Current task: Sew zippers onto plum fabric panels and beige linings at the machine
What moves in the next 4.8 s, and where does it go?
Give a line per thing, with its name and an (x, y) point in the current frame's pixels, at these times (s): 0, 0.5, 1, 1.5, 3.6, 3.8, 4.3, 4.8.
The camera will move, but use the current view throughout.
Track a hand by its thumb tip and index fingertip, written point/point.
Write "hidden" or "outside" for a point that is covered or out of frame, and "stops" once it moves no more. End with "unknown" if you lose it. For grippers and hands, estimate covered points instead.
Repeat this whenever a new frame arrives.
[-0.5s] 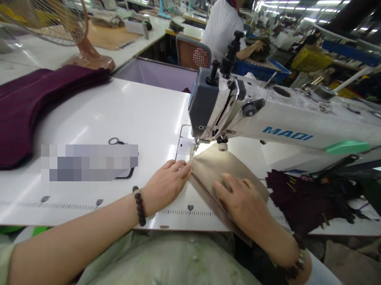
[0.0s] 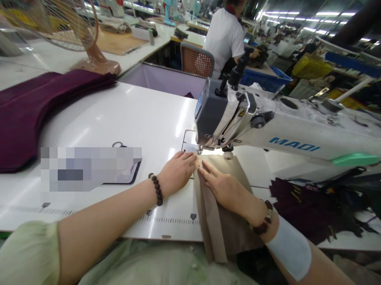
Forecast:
beige lining piece: (226, 207) (220, 203) (222, 203) (222, 201) (220, 198) (227, 199) (221, 199) (219, 200)
plum zipper with brass pull: hidden hidden hidden hidden (337, 200) (205, 199) (199, 197) (199, 197)
left hand: (192, 168)/(200, 165) (191, 166)/(198, 160) (189, 250)/(203, 239) (197, 258)/(206, 233) (195, 236)/(207, 224) (192, 228)/(195, 225) (191, 230)/(190, 232) (191, 234)/(189, 238)
right hand: (207, 181)/(198, 167) (205, 172)/(198, 161) (204, 174)/(197, 163) (205, 176)/(196, 166) (314, 194)/(301, 183) (211, 196)/(202, 196) (204, 196)/(193, 202) (203, 192)/(198, 204)

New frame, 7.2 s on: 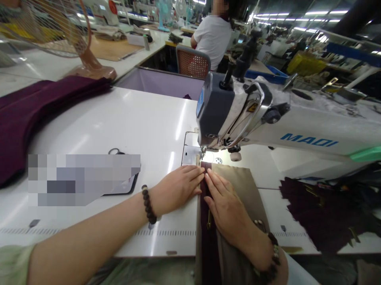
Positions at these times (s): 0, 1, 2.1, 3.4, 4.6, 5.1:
beige lining piece: (233, 222) (233, 210) (234, 208) (233, 210) hidden hidden
plum zipper with brass pull: (208, 223) (211, 212) (211, 206) (208, 208) hidden hidden
plum fabric panel with slot: (27, 111) (27, 111) (27, 111) (27, 111) outside outside
left hand: (203, 190)/(206, 177) (203, 183)/(207, 166) (210, 264)/(218, 250) (211, 266)/(215, 258) (34, 146)/(12, 145) (20, 139)/(7, 136)
right hand: (207, 196)/(204, 176) (208, 184)/(203, 166) (208, 183)/(205, 165) unknown

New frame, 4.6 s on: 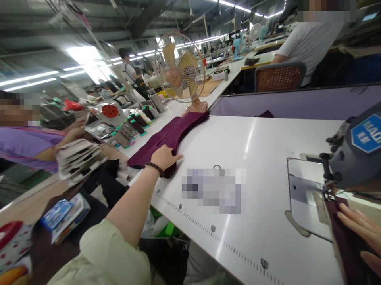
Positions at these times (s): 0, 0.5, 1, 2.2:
plum fabric panel with slot: (164, 139) (165, 139) (182, 147) (282, 213)
left hand: (181, 155)/(173, 153) (176, 150)/(172, 148) (191, 121)/(189, 130) outside

